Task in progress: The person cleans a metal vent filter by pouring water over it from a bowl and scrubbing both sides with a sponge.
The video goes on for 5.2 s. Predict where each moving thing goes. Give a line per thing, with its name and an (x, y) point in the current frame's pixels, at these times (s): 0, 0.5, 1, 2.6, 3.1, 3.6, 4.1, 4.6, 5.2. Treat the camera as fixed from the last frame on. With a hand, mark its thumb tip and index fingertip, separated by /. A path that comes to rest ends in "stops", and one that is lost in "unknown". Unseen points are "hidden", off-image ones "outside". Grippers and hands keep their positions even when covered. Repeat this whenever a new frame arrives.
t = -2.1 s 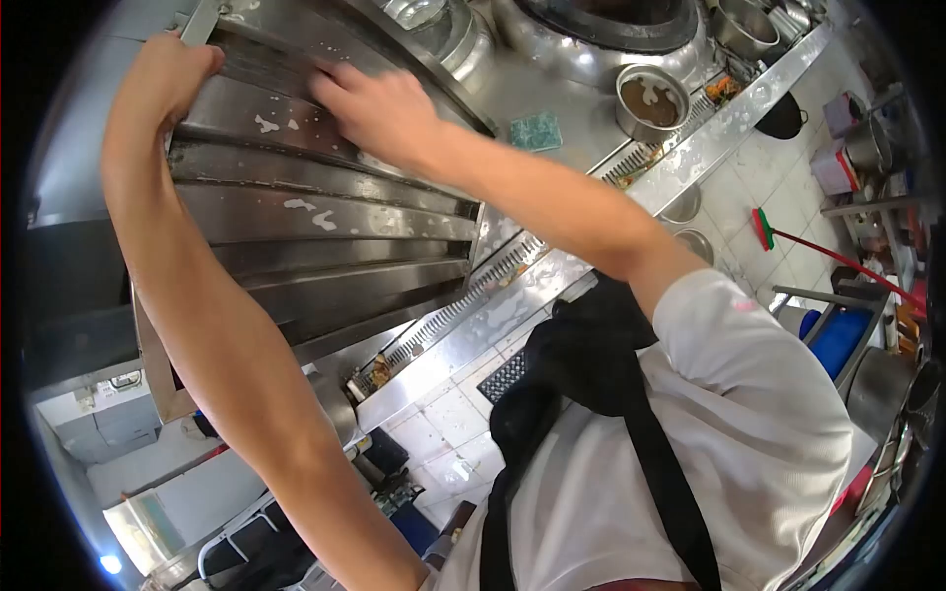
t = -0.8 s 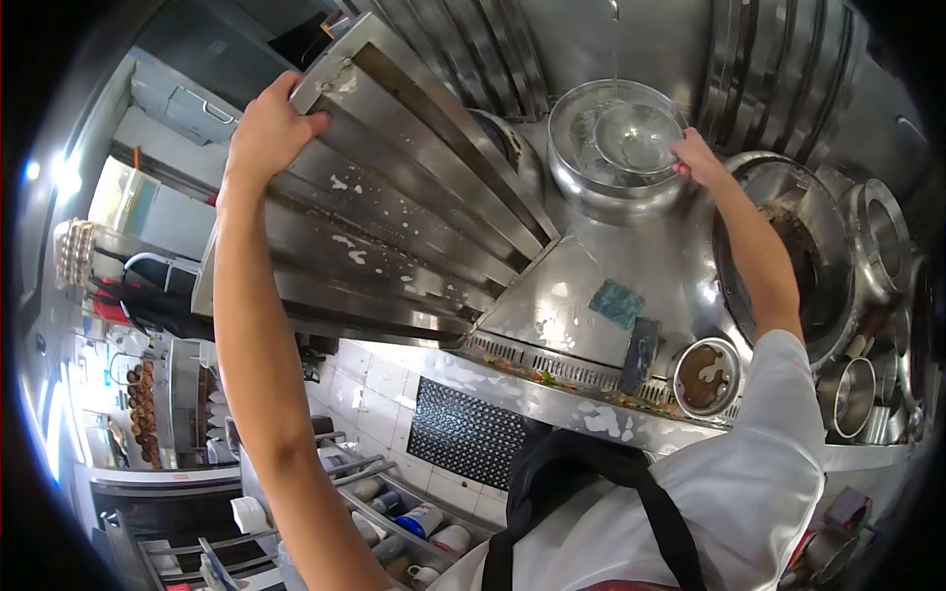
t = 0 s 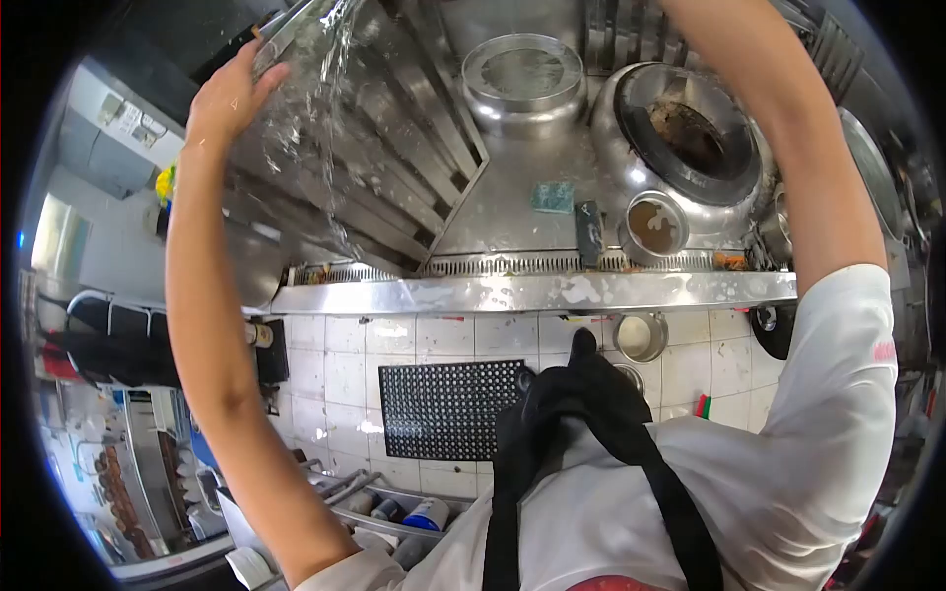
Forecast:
slatted metal vent filter: hidden hidden hidden hidden hidden (354, 147) (348, 138) (368, 162) (372, 386)

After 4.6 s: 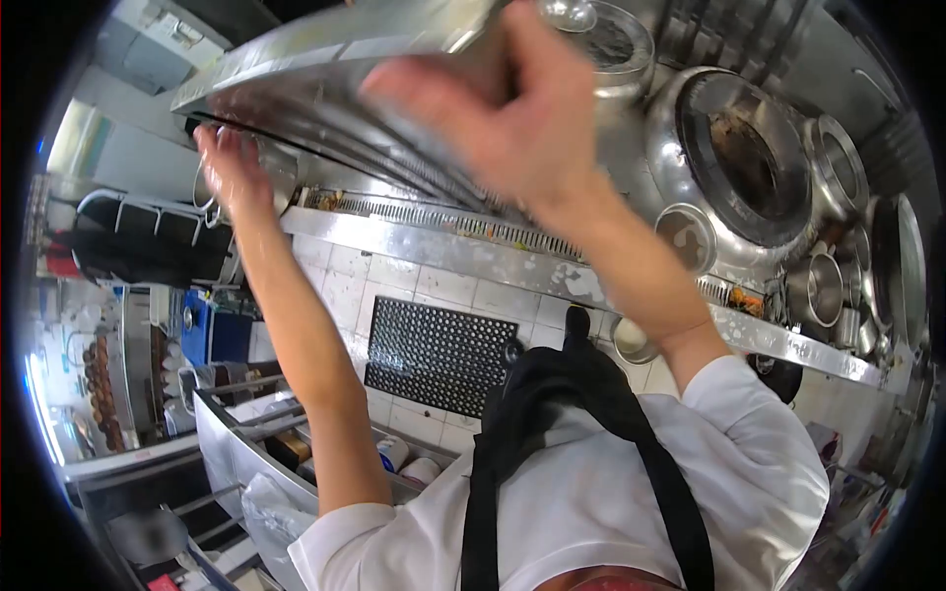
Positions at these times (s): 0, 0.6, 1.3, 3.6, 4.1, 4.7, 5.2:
slatted metal vent filter: (370, 118) (353, 330) (329, 331) (350, 77) (329, 94) (345, 75) (379, 53)
shallow steel bowl: (569, 15) (569, 15) (569, 15) outside (477, 21) (699, 71) (641, 12)
left hand: (191, 141)/(223, 129) (242, 402)/(246, 380) (273, 429)/(258, 414) outside (237, 45)/(223, 13) (225, 59)/(213, 46) (238, 19)/(228, 19)
right hand: (389, 93)/(446, 46) (360, 445)/(360, 419) (466, 163)/(475, 175) outside outside (759, 64)/(758, 30) (662, 0)/(665, 11)

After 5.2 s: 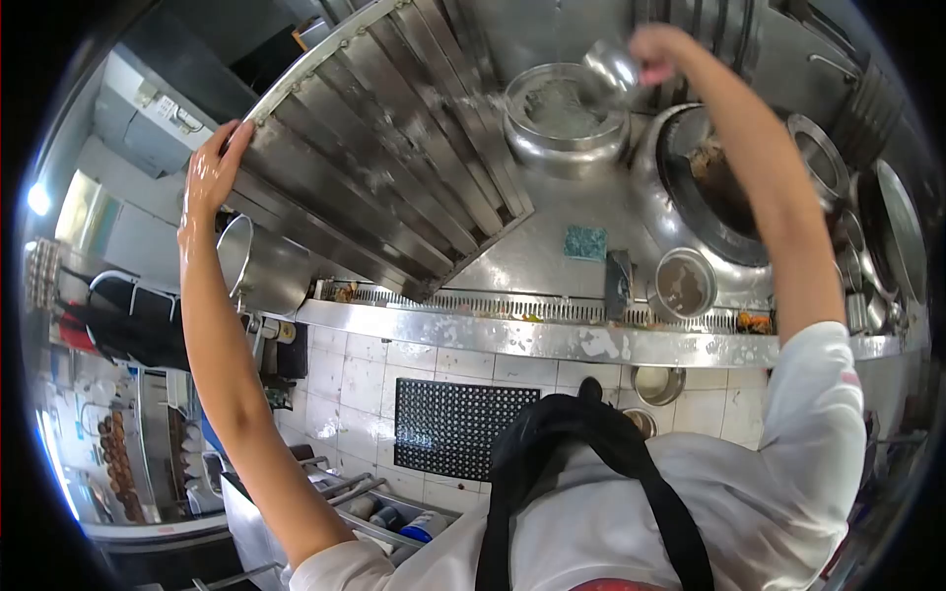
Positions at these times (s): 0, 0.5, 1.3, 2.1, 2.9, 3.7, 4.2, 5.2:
slatted metal vent filter: (384, 155) (361, 142) (390, 136) (339, 156) (406, 118) (403, 126) (370, 169) hidden
shallow steel bowl: (610, 74) (535, 78) (535, 78) (535, 78) (535, 78) (595, 64) (550, 98) hidden
green scouring sponge: (585, 242) (585, 242) (576, 251) (348, 100) hidden (618, 234) stops
left hand: (249, 125)/(237, 122) (220, 200)/(210, 203) (299, 78)/(268, 88) (302, 47)/(297, 66) (342, 61)/(285, 66) (339, 78)/(306, 53) (321, 100)/(293, 57) unknown
right hand: (627, 58)/(631, 68) (435, 3)/(441, 17) (579, 245)/(585, 235) (364, 124)/(359, 120) (586, 106)/(601, 102) (622, 87)/(616, 90) (657, 61)/(660, 87) unknown

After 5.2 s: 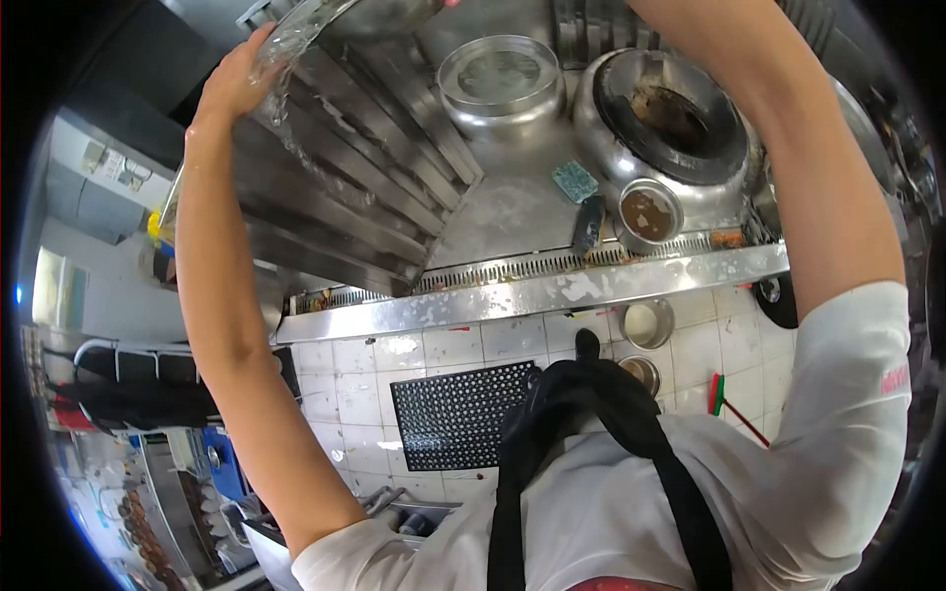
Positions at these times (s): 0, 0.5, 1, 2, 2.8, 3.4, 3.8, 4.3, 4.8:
slatted metal vent filter: hidden hidden hidden (340, 150) (310, 194) (333, 142) (350, 96) (360, 132) (373, 130)
shallow steel bowl: hidden hidden hidden (537, 32) outside (378, 47) (525, 46) (489, 63) (489, 63)

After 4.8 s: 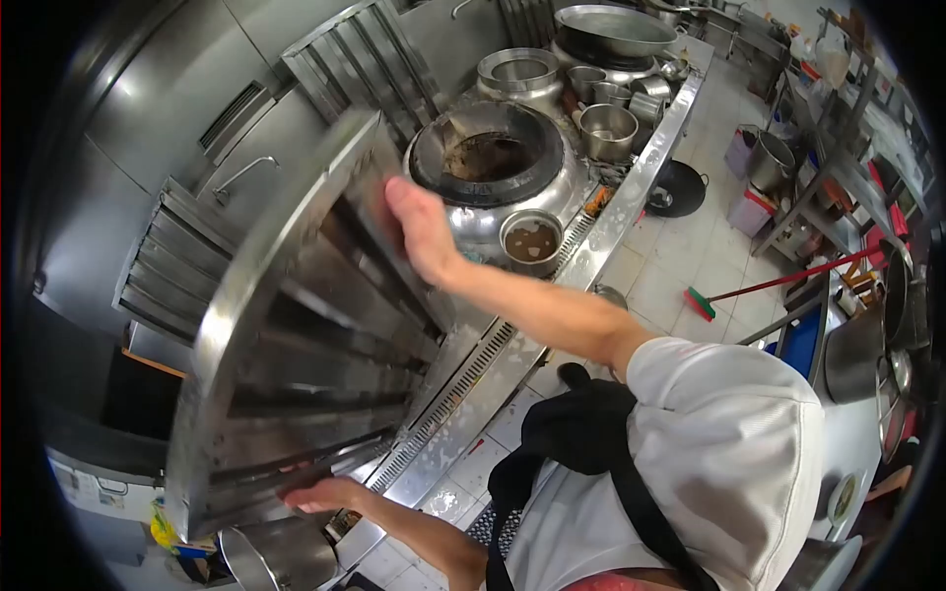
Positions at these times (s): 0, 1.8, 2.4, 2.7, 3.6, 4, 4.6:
slatted metal vent filter: (310, 332) (810, 133) (751, 37) (734, 19) (777, 33) (767, 32) (723, 12)
left hand: (283, 506)/(276, 468) (789, 64)/(759, 48) (716, 27)/(698, 33) (696, 15)/(685, 23) (744, 17)/(739, 25) (739, 12)/(735, 19) (693, 6)/(688, 14)
right hand: (391, 180)/(381, 213) (896, 166)/(876, 135) (827, 64)/(816, 52) (810, 44)/(800, 36) (839, 61)/(841, 65) (828, 52)/(831, 58) (788, 25)/(784, 25)

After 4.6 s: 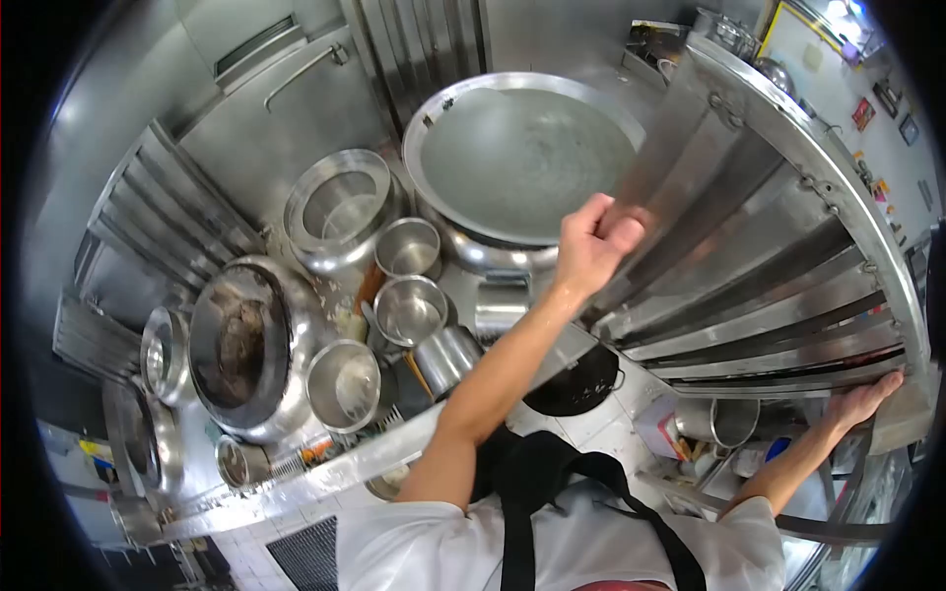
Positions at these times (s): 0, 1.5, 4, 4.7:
slatted metal vent filter: (761, 251) (617, 143) (602, 308) (633, 302)
slatted metal vent filter: (421, 52) (409, 38) (123, 461) (117, 433)
left hand: (634, 221)/(619, 225) outside/(326, 18) unknown
right hand: (898, 379)/(894, 344) (670, 48)/(744, 57) (677, 67)/(705, 12) (716, 66)/(757, 41)

